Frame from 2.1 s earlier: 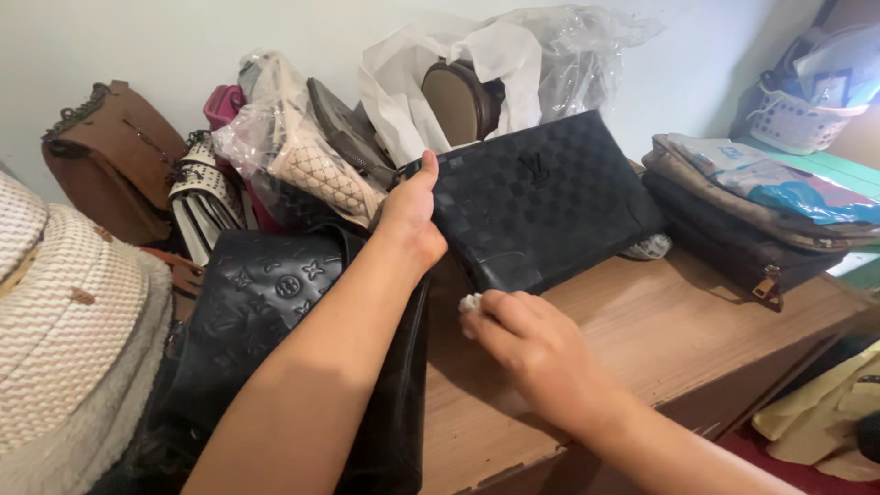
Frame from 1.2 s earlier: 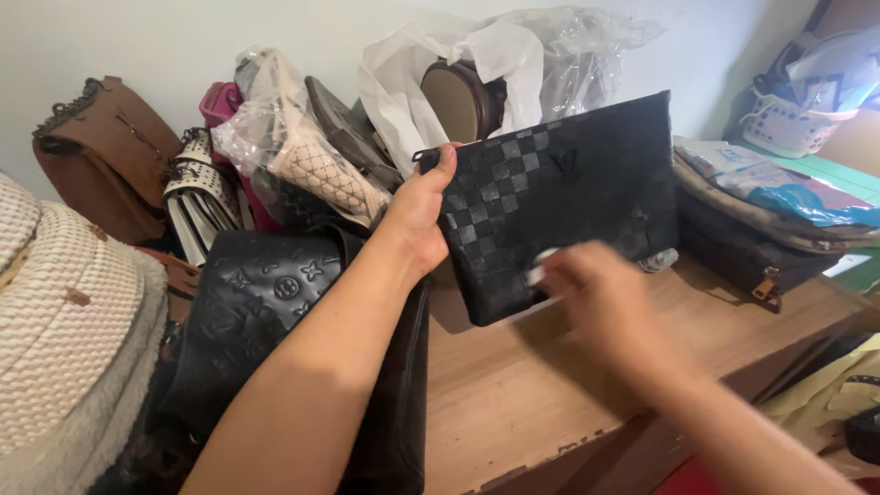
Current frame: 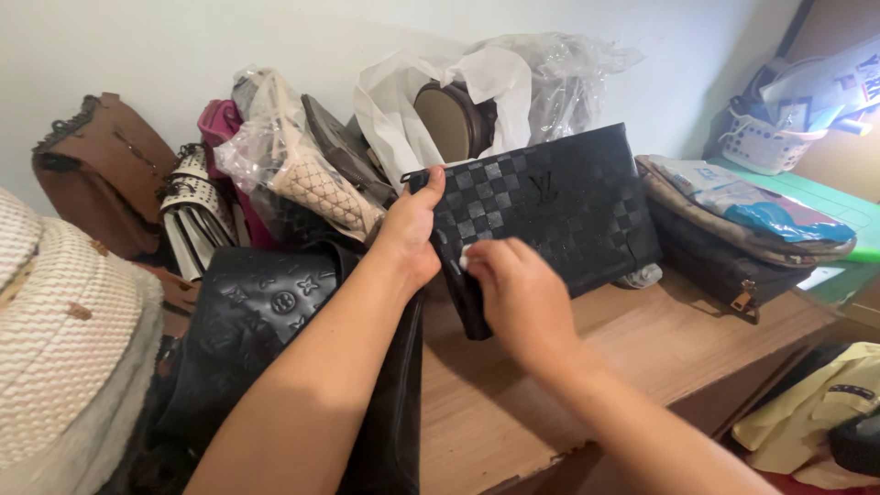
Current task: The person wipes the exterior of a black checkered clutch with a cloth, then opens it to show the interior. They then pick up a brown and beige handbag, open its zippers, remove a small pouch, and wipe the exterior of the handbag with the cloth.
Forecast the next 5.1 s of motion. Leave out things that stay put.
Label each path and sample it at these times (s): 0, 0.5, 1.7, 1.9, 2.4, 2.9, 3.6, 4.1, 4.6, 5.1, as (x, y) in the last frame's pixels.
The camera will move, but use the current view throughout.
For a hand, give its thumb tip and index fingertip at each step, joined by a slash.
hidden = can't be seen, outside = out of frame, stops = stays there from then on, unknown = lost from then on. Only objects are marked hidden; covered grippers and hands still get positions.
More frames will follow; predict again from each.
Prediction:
black checkered clutch: (545, 220) (543, 221) (548, 240) (550, 237) (548, 239) (551, 238) (544, 236) (541, 216) (520, 215) (522, 235)
crumpled white wipe: (466, 257) (460, 261) (634, 213) (645, 248) (649, 250) (657, 242) (645, 223) (624, 333) (615, 330) (615, 330)
gray and black cloth: (639, 276) (639, 276) (639, 276) (639, 276) (639, 276) (639, 276) (639, 276) (639, 276) (624, 271) (501, 182)
left hand: (437, 165)/(452, 166) (423, 150)/(456, 163) (471, 190)/(462, 172) (471, 189)/(462, 172) (470, 190)/(459, 173) (473, 188)/(463, 170) (477, 188)/(467, 167) (446, 171)/(439, 162) (428, 169)/(419, 162) (423, 164)/(444, 160)
right hand: (480, 267)/(478, 260) (487, 264)/(489, 256) (643, 217)/(641, 218) (655, 251)/(654, 247) (660, 252)/(660, 250) (667, 249)/(664, 248) (656, 229)/(665, 244) (636, 329)/(644, 323) (644, 273)/(654, 253) (521, 208)/(527, 147)

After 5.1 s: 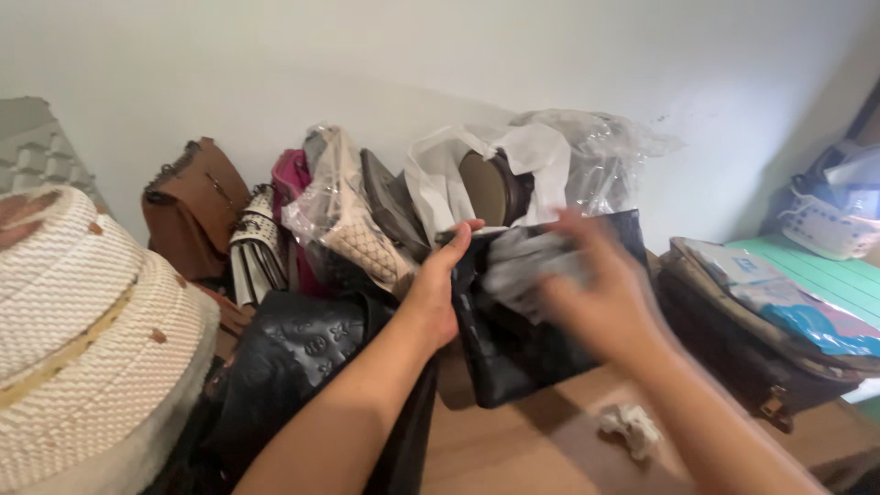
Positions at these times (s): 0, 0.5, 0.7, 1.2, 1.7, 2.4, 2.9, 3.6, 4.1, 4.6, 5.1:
black checkered clutch: (550, 305) (544, 311) (554, 303) (550, 301) (547, 301) (545, 311) (556, 307) (552, 299) (549, 298) (562, 293) (578, 318)
gray and black cloth: (529, 271) (563, 252) (479, 276) (449, 274) (450, 260) (561, 232) (516, 326) (539, 327) (463, 244) (506, 371) (545, 260)
left hand: (462, 228)/(481, 225) (432, 225)/(484, 228) (424, 221)/(482, 221) (412, 225)/(475, 218) (415, 224)/(480, 221) (480, 285)/(505, 232) (476, 284)/(503, 233) (479, 276)/(506, 232) (431, 221)/(486, 224) (459, 228)/(492, 239) (534, 288)/(516, 248)
right hand: (551, 281)/(562, 222) (531, 248)/(555, 215) (467, 308)/(474, 262) (440, 303)/(444, 275) (443, 286)/(444, 249) (542, 248)/(552, 212) (506, 357)/(517, 310) (525, 345)/(543, 306) (443, 267)/(458, 220) (509, 415)/(486, 373) (551, 288)/(533, 237)

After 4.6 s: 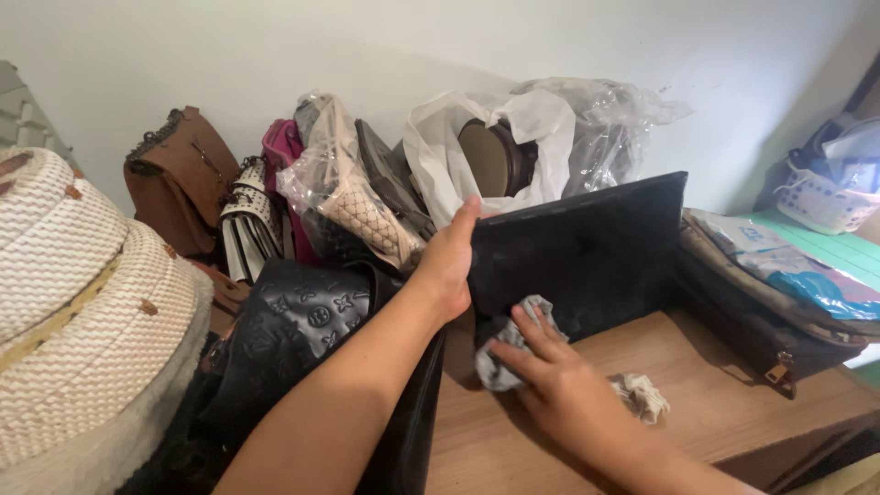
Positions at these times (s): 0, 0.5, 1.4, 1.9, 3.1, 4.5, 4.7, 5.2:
black checkered clutch: (575, 268) (594, 291) (606, 299) (588, 280) (565, 271) (559, 272) (562, 275) (560, 261)
gray and black cloth: (517, 344) (570, 229) (589, 223) (688, 171) (634, 319) (582, 249) (601, 260) (635, 316)
left hand: (471, 200)/(504, 213) (550, 260)/(532, 220) (545, 249)/(526, 224) (531, 244)/(516, 212) (506, 222)/(510, 204) (494, 208)/(520, 213) (496, 218)/(524, 213) (494, 211)/(525, 210)
right hand: (519, 388)/(496, 346) (567, 261)/(550, 208) (536, 249)/(544, 221) (665, 167)/(674, 166) (634, 270)/(626, 244) (534, 219)/(554, 172) (560, 218)/(591, 180) (580, 336)/(562, 280)

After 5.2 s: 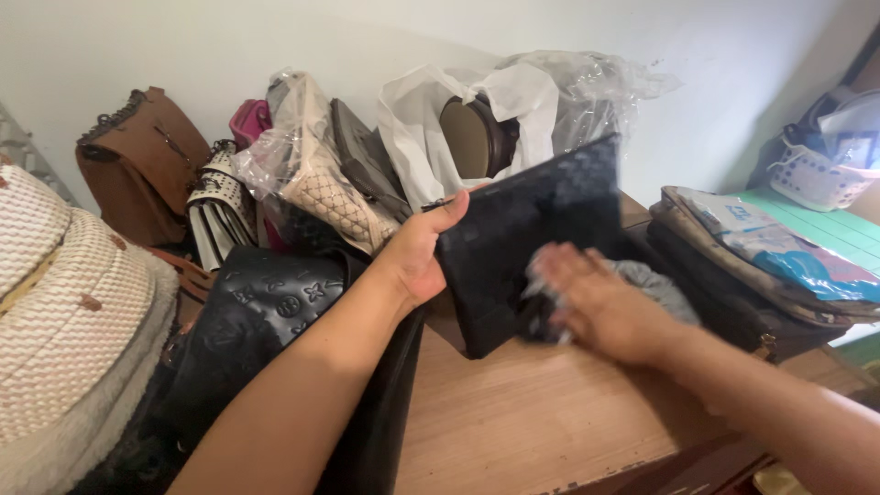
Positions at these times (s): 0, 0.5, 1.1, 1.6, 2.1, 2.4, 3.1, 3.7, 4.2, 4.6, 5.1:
black checkered clutch: (533, 241) (534, 213) (573, 205) (594, 287) (523, 288) (522, 289) (517, 293) (515, 297) (516, 304) (517, 296) (522, 296)
crumpled white wipe: (693, 388) (693, 388) (772, 218) (713, 281) (674, 322) (694, 392) stops
gray and black cloth: (605, 296) (646, 293) (646, 293) (646, 293) (646, 293) (622, 268) (503, 251) (493, 263) (496, 192) (523, 211) (528, 146)
left hand: (464, 190)/(498, 188) (441, 176)/(469, 165) (426, 162)/(466, 160) (408, 148)/(513, 194) (431, 171)/(469, 178) (423, 167)/(470, 176) (397, 156)/(472, 175) (396, 159)/(457, 172) (396, 181)/(461, 191) (436, 196)/(464, 200) (448, 220)/(474, 215)
right hand: (558, 317)/(539, 261) (657, 343)/(655, 324) (746, 201)/(779, 184) (712, 167)/(668, 186) (631, 276)/(633, 274) (634, 322)/(634, 300) (461, 304)/(433, 218) (436, 287)/(422, 211) (415, 202)/(410, 131) (457, 227)/(469, 146) (523, 130)/(527, 144)

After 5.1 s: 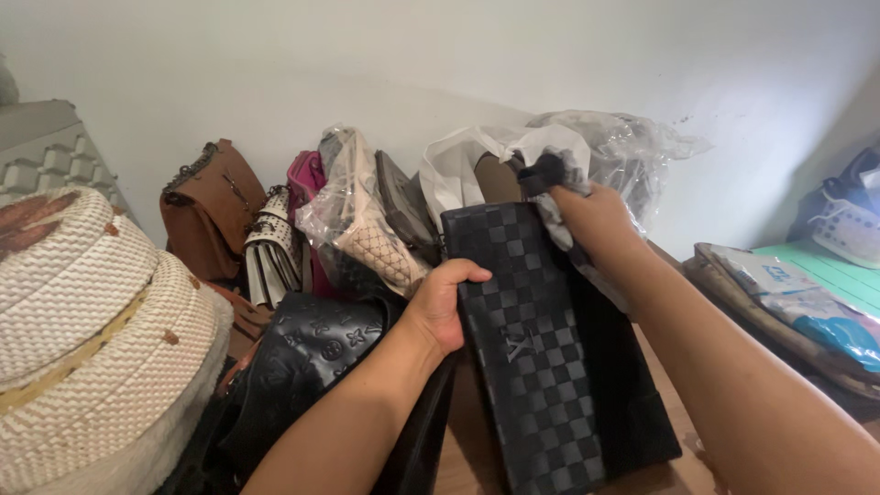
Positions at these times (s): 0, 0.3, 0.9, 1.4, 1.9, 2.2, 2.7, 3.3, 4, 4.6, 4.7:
black checkered clutch: (553, 351) (557, 348) (559, 345) (556, 361) (556, 359) (560, 358) (604, 338) (605, 343) (630, 340) (650, 346) (649, 346)
gray and black cloth: (564, 206) (600, 203) (623, 205) (610, 294) (656, 304) (681, 321) (754, 371) outside stops
left hand: (483, 271)/(508, 267) (486, 274)/(512, 265) (487, 274)/(505, 253) (487, 277)/(497, 242) (488, 266)/(500, 254) (461, 217)/(510, 230) (548, 141)/(570, 155) (573, 163)/(567, 147) (624, 161)/(627, 141) (654, 208)/(617, 130) (648, 221)/(606, 129)
right hand: (558, 188)/(561, 200) (594, 172)/(585, 184) (612, 174)/(596, 203) (590, 300)/(629, 270) (625, 298)/(644, 267) (593, 332)/(621, 265) (583, 292)/(602, 259) outside/(631, 477) (656, 228)/(656, 230) (657, 248)/(651, 201) (653, 294)/(635, 224)

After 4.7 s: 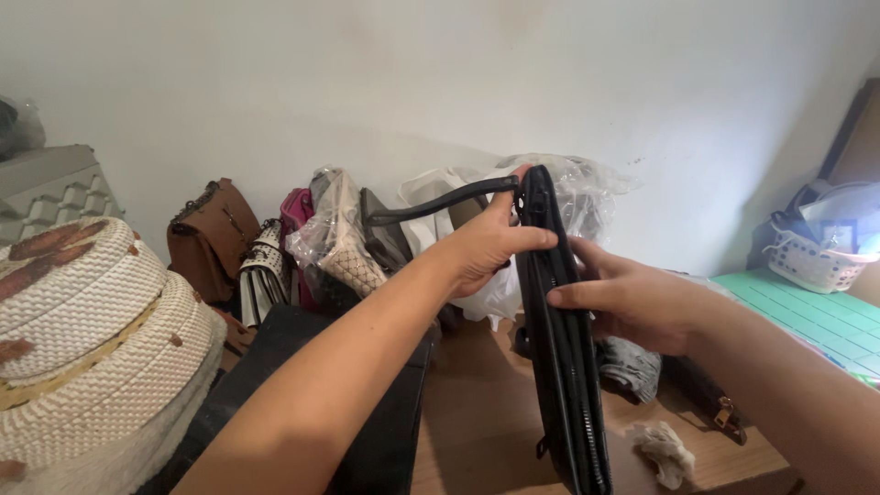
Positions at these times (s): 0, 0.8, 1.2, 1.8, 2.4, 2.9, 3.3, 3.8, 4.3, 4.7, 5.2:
black checkered clutch: (562, 337) (562, 303) (545, 315) (541, 304) (517, 321) (538, 317) (525, 322) (501, 311) (464, 307) (384, 301) (230, 381)
left hand: (552, 237)/(526, 166) (483, 246)/(540, 172) (471, 258)/(516, 169) (464, 254)/(506, 172) (443, 263)/(478, 179) (499, 194)/(509, 155) (487, 172)/(499, 159) (464, 167)/(483, 164) (391, 174)/(424, 179) (244, 146)/(304, 167) (245, 247)/(253, 241)
right hand: (558, 293)/(554, 241) (612, 281)/(586, 217) (542, 325)/(590, 212) (583, 294)/(584, 194) (562, 311)/(573, 215) (518, 208)/(510, 171) (507, 210)/(504, 190) (492, 345)/(493, 338) (492, 382)/(497, 307) (454, 311)/(437, 314) (267, 397)/(266, 388)

